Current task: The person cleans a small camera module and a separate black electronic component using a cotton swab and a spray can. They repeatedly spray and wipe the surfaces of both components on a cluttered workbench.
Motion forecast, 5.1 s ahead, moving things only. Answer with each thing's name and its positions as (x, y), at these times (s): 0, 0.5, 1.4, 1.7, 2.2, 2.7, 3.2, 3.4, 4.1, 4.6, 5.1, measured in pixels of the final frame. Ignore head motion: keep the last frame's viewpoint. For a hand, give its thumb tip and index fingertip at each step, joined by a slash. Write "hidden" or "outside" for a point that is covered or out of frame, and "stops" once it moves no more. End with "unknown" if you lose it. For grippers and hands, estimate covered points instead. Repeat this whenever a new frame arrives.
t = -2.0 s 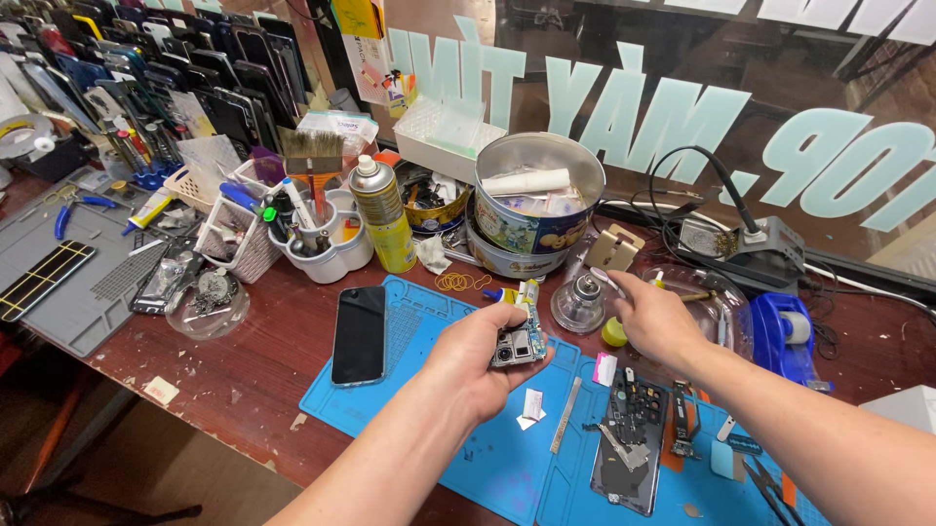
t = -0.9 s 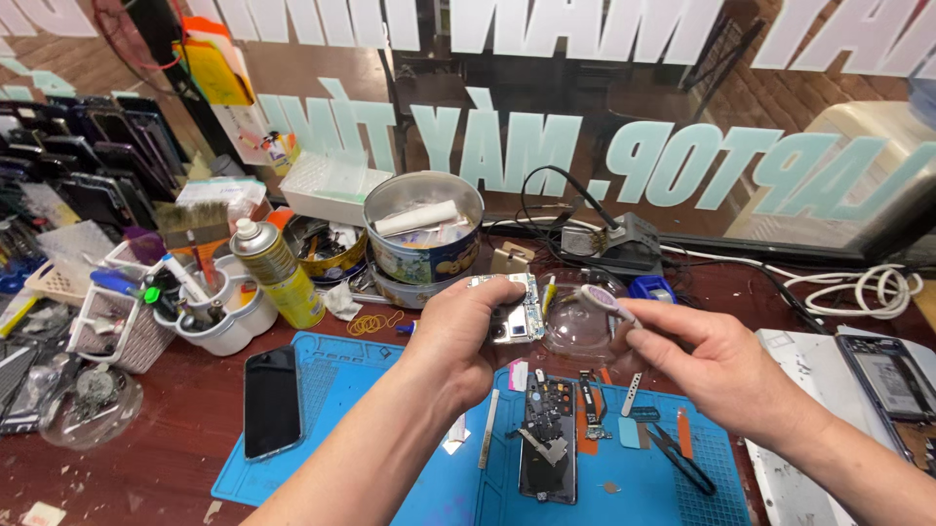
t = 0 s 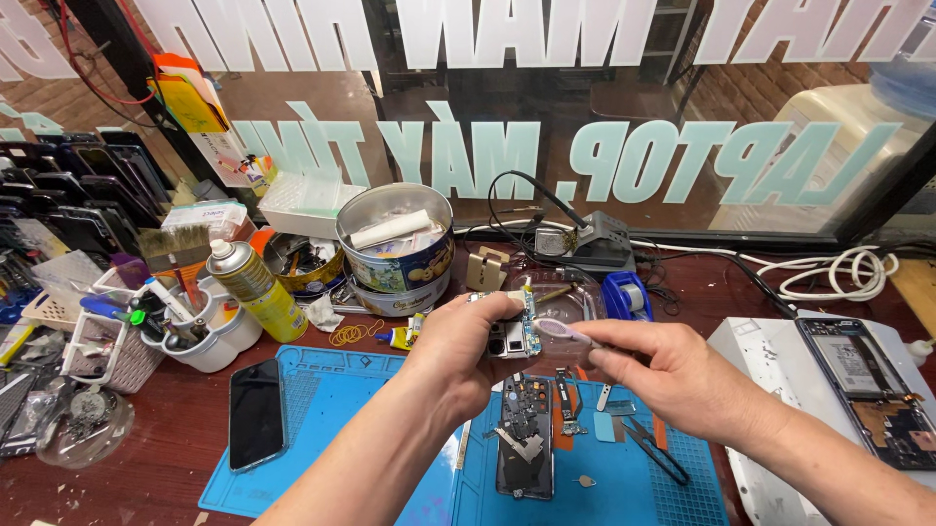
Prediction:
white and purple toothbrush: (614, 351) (614, 349) (625, 319) (614, 332) (609, 345) (615, 346) (611, 343) (617, 330) (616, 357) (616, 349) (614, 346)
right hand: (598, 355)/(566, 326) (598, 355)/(566, 324) (600, 326)/(578, 298) (595, 336)/(568, 312) (590, 346)/(560, 318) (593, 348)/(567, 321) (592, 345)/(565, 322) (594, 333)/(570, 308) (592, 361)/(570, 335) (595, 353)/(573, 328) (597, 351)/(575, 328)

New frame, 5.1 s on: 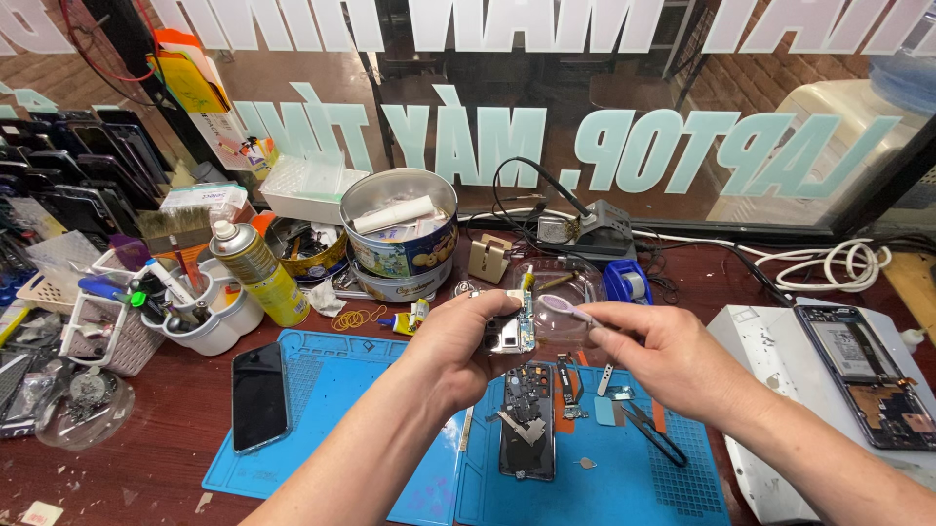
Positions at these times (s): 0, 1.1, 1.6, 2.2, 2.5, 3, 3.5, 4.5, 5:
white and purple toothbrush: (614, 332) (615, 327) (618, 326) (629, 326) (631, 330) (617, 324) (613, 319) (623, 311) (623, 316)
right hand: (598, 337)/(576, 314) (593, 333)/(574, 305) (597, 330)/(581, 306) (609, 324)/(593, 311) (612, 331)/(597, 321) (595, 326)/(574, 304) (592, 321)/(578, 301) (597, 313)/(585, 298) (603, 319)/(591, 302)

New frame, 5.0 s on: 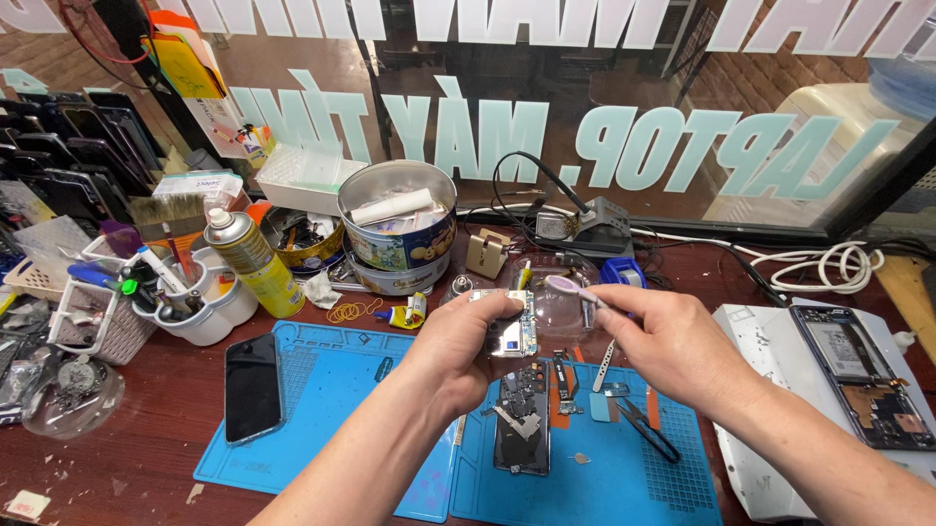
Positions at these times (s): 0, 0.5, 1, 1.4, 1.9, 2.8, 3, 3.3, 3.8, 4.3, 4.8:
phone circuit board with cameras: (509, 324) (509, 326) (508, 326) (506, 325) (497, 309) (478, 319) (464, 320) (448, 314) (481, 298) (500, 310) (529, 334)
white and purple toothbrush: (620, 313) (614, 326) (611, 325) (596, 337) (603, 339) (582, 319) (574, 318) (543, 327) (582, 310) (617, 286) (593, 301)
left hand: (515, 300)/(517, 295) (514, 300)/(516, 299) (515, 302)/(517, 299) (512, 297)/(517, 298) (501, 287)/(506, 289) (483, 294)/(489, 296) (465, 297)/(474, 296) (452, 288)/(461, 290) (484, 272)/(492, 277) (519, 289)/(518, 283) (461, 221)/(551, 298)
right hand: (600, 316)/(589, 298) (594, 323)/(576, 304) (589, 323)/(570, 304) (573, 338)/(554, 322) (581, 345)/(560, 320) (561, 322)/(545, 302) (554, 318)/(552, 312) (530, 326)/(515, 320) (565, 309)/(543, 291) (598, 287)/(584, 287) (540, 308)/(532, 294)

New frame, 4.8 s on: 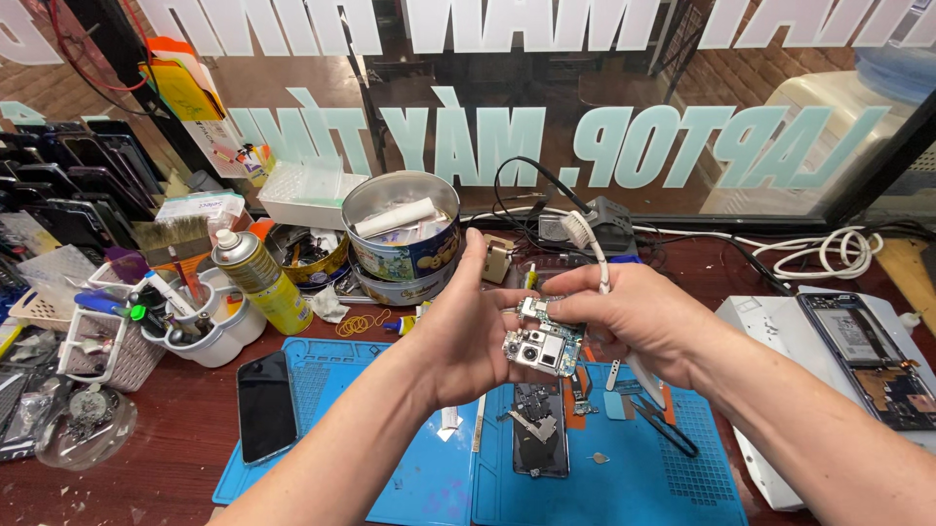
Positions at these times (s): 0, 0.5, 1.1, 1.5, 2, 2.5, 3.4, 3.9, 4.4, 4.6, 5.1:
phone circuit board with cameras: (544, 336) (549, 293) (537, 275) (548, 273) (542, 288) (532, 284) (517, 317) (523, 318) (517, 320) (512, 319) (504, 323)
white and purple toothbrush: (605, 300) (628, 308) (631, 290) (646, 290) (614, 296) (637, 275) (610, 301) (627, 308) (621, 317) (599, 325) (580, 332)
left hand: (471, 227)/(564, 299) (542, 294)/(535, 268) (545, 292)/(517, 226) (548, 297)/(521, 201) (548, 305)/(538, 251) (537, 302)/(533, 290) (515, 292)/(519, 293) (521, 296)/(524, 297) (512, 296)/(516, 295) (509, 298)/(513, 298) (505, 298)/(508, 299)
right hand: (554, 310)/(544, 296) (579, 276)/(575, 267) (569, 294)/(572, 270) (600, 288)/(589, 266) (594, 300)/(581, 273) (581, 286)/(597, 268) (595, 299)/(583, 278) (611, 305)/(602, 285) (603, 317)/(584, 304) (586, 329)/(568, 309) (566, 337)/(553, 316)

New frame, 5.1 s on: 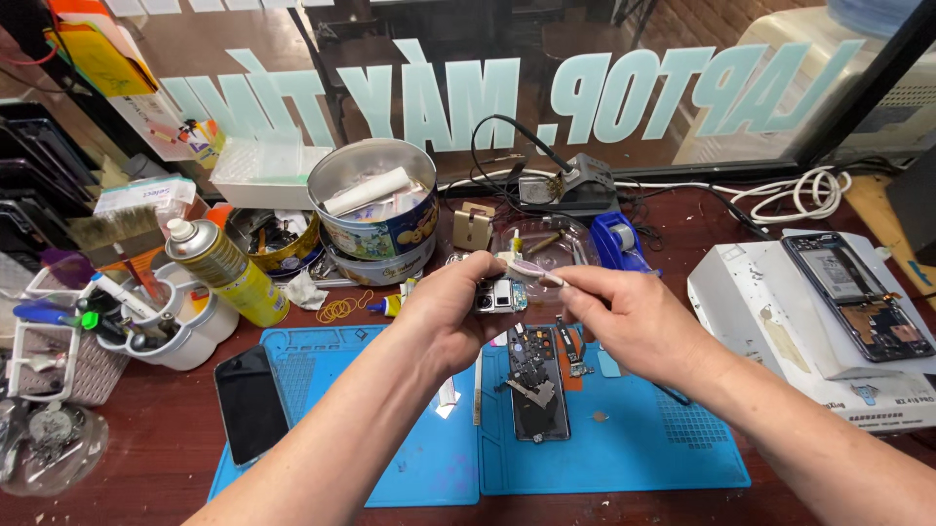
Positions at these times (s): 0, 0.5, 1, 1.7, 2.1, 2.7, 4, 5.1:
phone circuit board with cameras: (500, 288) (487, 283) (472, 286) (460, 300) (463, 302) (469, 278) stops
white and purple toothbrush: (579, 289) (571, 278) (557, 275) (538, 294) (522, 303) (537, 288) (543, 290) (531, 303)
left hand: (499, 262)/(501, 263) (490, 261)/(493, 259) (474, 266)/(479, 262) (463, 283)/(467, 278) (466, 284)/(469, 282) (474, 261)/(478, 259) stops
right hand: (566, 296)/(550, 276) (555, 279)/(547, 257) (545, 276)/(538, 260) (525, 292)/(523, 278) (511, 304)/(501, 290) (527, 289)/(520, 275) (529, 290)/(523, 278) (516, 305)/(505, 293)

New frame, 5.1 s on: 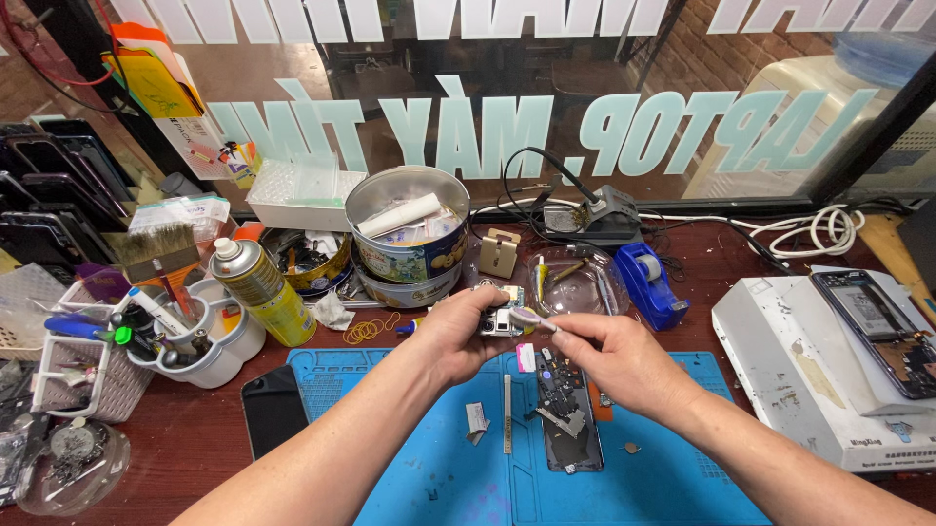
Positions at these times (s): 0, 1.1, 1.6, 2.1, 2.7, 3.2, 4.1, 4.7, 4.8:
phone circuit board with cameras: (499, 313) (363, 331) (326, 336) (334, 339) (402, 319) (536, 320) (552, 317) (543, 324) (542, 326)
white and purple toothbrush: (576, 338) hidden hidden hidden (635, 416) stops
small white wipe: hidden hidden (339, 227) (333, 228) (487, 245) (573, 306) (576, 303) (576, 291) (557, 299)
left hand: (504, 295)/(509, 292) (363, 313)/(368, 311) (325, 317)/(332, 315) (334, 320)/(342, 319) (405, 296)/(412, 293) (536, 301)/(538, 296) (558, 297)/(558, 294) (549, 306)/(550, 303) (548, 304)/(549, 303)
right hand: (557, 339)/(543, 326) (407, 288)/(404, 275) (357, 253)/(362, 249) (325, 229)/(335, 220) (457, 222)/(466, 226) (576, 295)/(571, 293) (575, 289)/(576, 294) (578, 287)/(579, 280) (564, 299)/(563, 291)

